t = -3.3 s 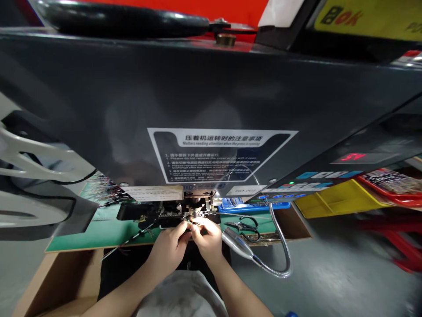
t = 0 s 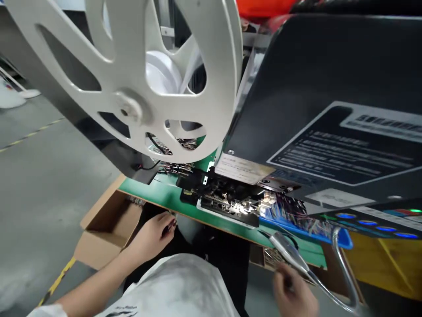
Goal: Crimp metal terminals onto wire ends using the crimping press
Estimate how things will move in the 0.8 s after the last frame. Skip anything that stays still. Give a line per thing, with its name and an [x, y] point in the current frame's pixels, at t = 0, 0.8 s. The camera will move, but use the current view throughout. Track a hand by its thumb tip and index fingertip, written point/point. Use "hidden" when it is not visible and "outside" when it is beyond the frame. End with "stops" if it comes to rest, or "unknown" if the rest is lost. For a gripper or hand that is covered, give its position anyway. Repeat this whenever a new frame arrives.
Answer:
short black cable with colored wire ends: [171, 227] [211, 246]
left hand: [172, 224]/[175, 228] [217, 237]/[218, 239]
right hand: [276, 270]/[277, 263] [213, 239]/[217, 245]

